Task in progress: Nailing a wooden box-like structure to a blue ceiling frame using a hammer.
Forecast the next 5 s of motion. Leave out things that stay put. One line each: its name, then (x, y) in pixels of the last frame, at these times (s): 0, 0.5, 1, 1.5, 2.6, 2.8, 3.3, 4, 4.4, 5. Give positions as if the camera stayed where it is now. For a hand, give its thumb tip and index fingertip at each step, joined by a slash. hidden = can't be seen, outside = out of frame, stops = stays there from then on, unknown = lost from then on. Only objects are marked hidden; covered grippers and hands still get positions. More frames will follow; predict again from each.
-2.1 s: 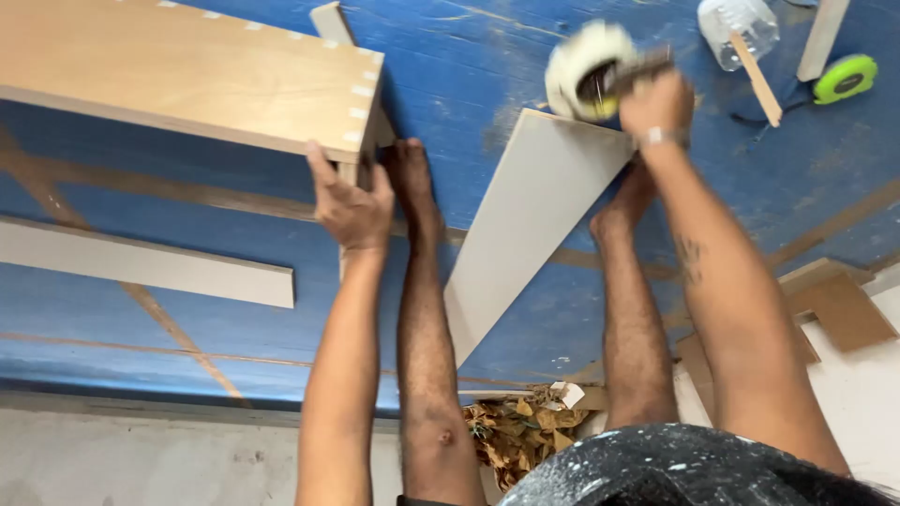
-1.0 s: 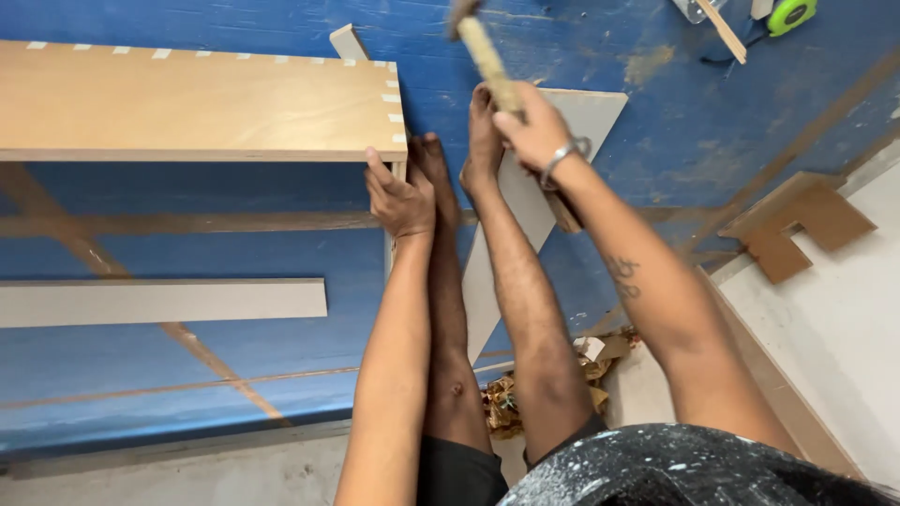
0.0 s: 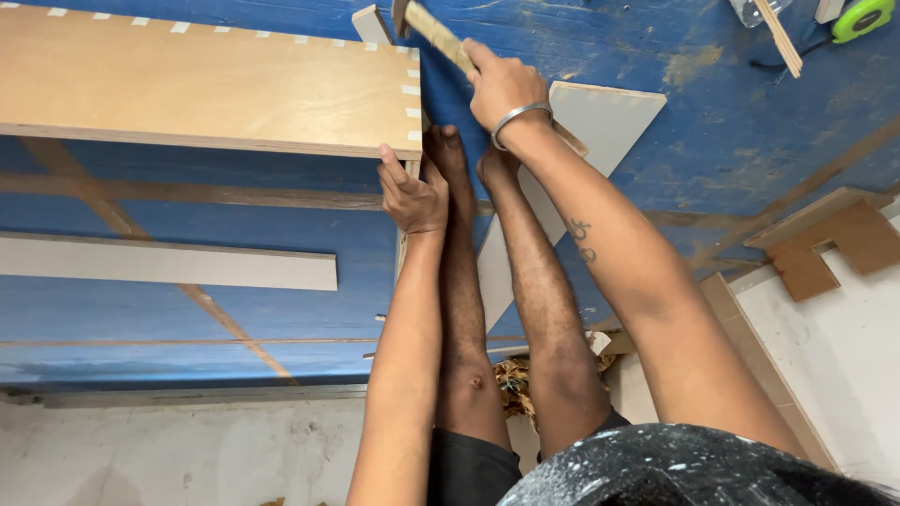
wooden-handled hammer: (475, 73) (481, 86) (579, 82) (535, 108) (574, 62) (574, 62) (574, 62) (557, 78) (556, 82) (527, 46)
thin metal nail: hidden hidden hidden hidden hidden hidden (485, 95) (413, 43) (414, 47) (410, 52)
left hand: (420, 149)/(380, 147) (421, 150)/(383, 146) (421, 151)/(385, 144) (422, 154)/(386, 151) (432, 155)/(380, 142) (434, 153)/(378, 142) (448, 140)/(433, 110) (410, 34)/(409, 38) (413, 33)/(413, 36) (408, 45)/(408, 46)
right hand: (473, 73)/(467, 40) (479, 89)/(474, 59) (584, 116)/(591, 78) (519, 135)/(529, 118) unknown

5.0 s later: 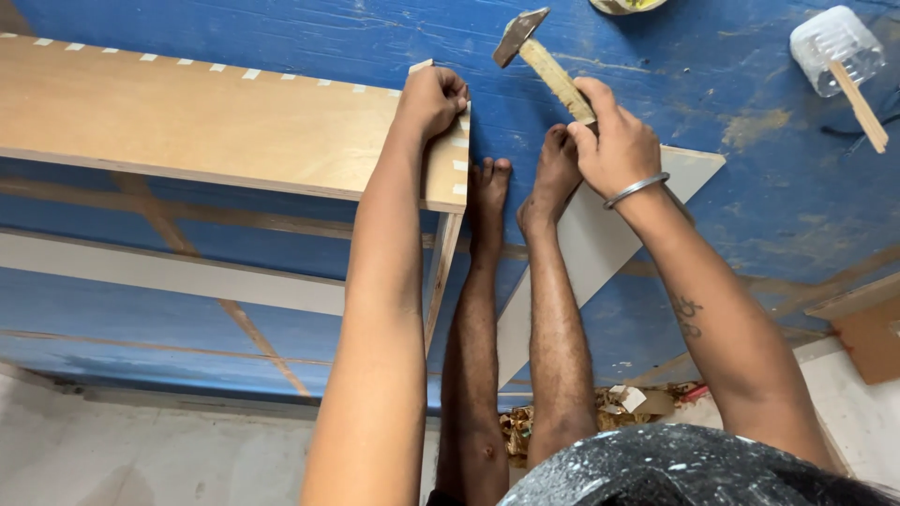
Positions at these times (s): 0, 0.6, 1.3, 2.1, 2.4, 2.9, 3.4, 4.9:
wooden-handled hammer: (584, 112) (558, 105) (554, 110) (554, 118) (556, 120) (557, 180) (546, 197) (502, 202)
left hand: (463, 98)/(463, 99) (458, 101)/(463, 102) (451, 105)/(461, 107) (453, 108)/(459, 110) (451, 108)/(458, 110) (482, 217)/(424, 195) (470, 197)/(438, 188) (470, 196)/(440, 189)
right hand: (573, 127)/(583, 78) (549, 118)/(543, 72) (544, 123)/(538, 81) (541, 125)/(534, 83) (545, 128)/(542, 84) (547, 187)/(560, 149) (538, 199)/(549, 164) (493, 203)/(508, 179)

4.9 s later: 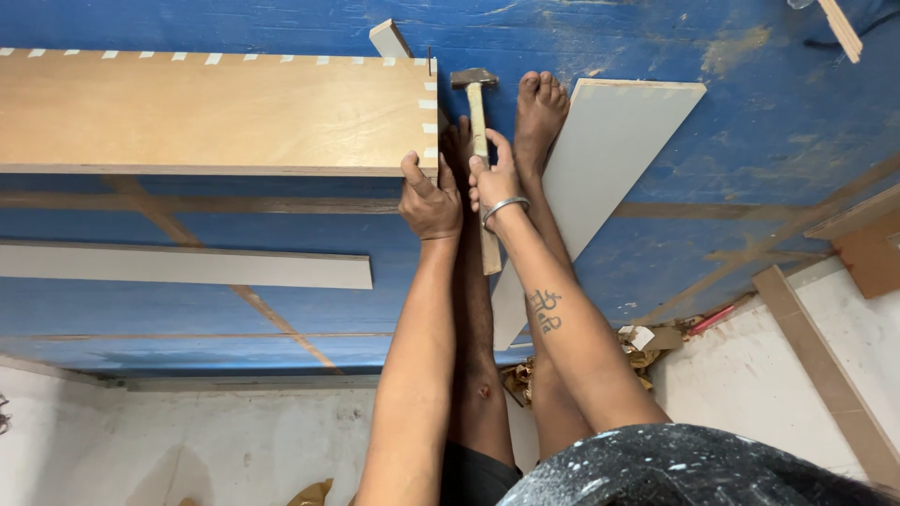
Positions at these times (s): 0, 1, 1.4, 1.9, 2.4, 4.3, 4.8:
wooden-handled hammer: (481, 157) (526, 151) (522, 148) (505, 59) (507, 54) hidden (508, 89)
left hand: (442, 155)/(408, 151) (443, 147)/(406, 142) (443, 150)/(405, 145) (444, 150)/(406, 145) (441, 151)/(404, 146) (433, 170)/(397, 167) (436, 165)/(402, 163)
right hand: (471, 159)/(485, 133) (520, 155)/(528, 119) (518, 166)/(526, 117) (510, 82)/(505, 32) (512, 64)/(503, 14) unknown

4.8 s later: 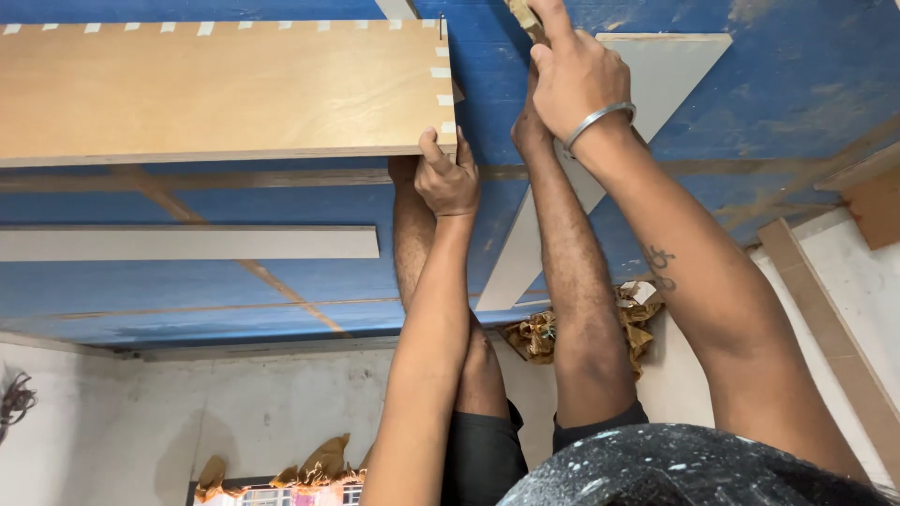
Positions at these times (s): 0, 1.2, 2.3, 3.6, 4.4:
wooden-handled hammer: (546, 42) (501, 129) (504, 137) (553, 27) (546, 40)
right hand: (538, 53)/outside (491, 136)/(504, 112) (497, 143)/(505, 122) (542, 49)/(544, 21) (544, 59)/(545, 8)

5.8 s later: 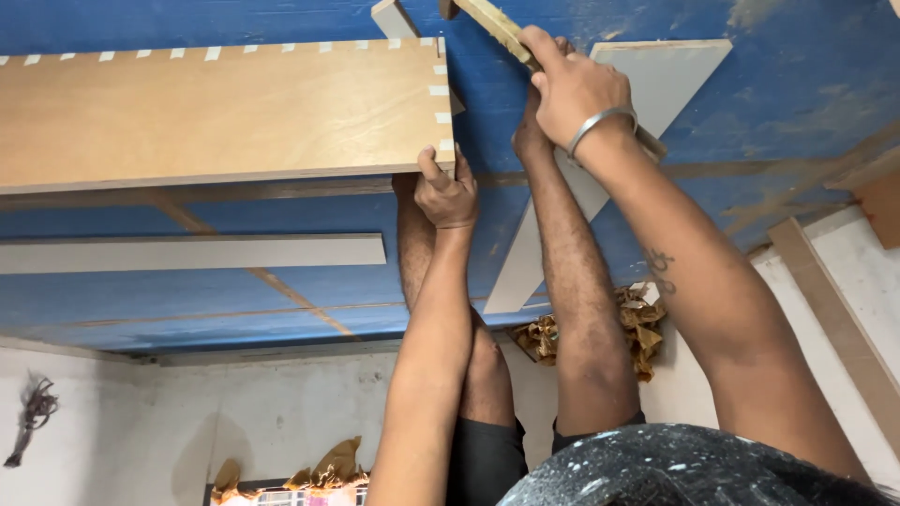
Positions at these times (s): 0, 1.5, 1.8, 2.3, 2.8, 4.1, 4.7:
wooden-handled hammer: (537, 65) (525, 73) (544, 79) (538, 81) hidden hidden (540, 92)
right hand: (539, 78)/(529, 34) (528, 97)/(520, 54) (546, 92)/(542, 46) (533, 100)/(537, 55) (543, 50)/(561, 40) (542, 90)/(532, 44) (546, 95)/(543, 72)

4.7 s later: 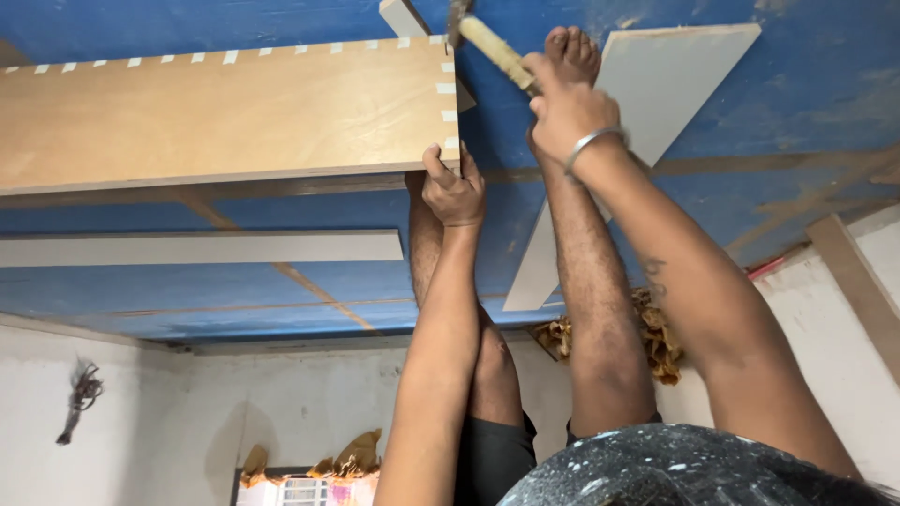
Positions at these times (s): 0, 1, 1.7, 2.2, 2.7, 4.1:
wooden-handled hammer: (534, 84) (539, 57) hidden hidden hidden hidden
right hand: (541, 87)/(538, 64) (569, 46)/(592, 7) (576, 18)/(583, 2) (557, 60)/(570, 34) (572, 7)/outside (542, 72)/(542, 40)

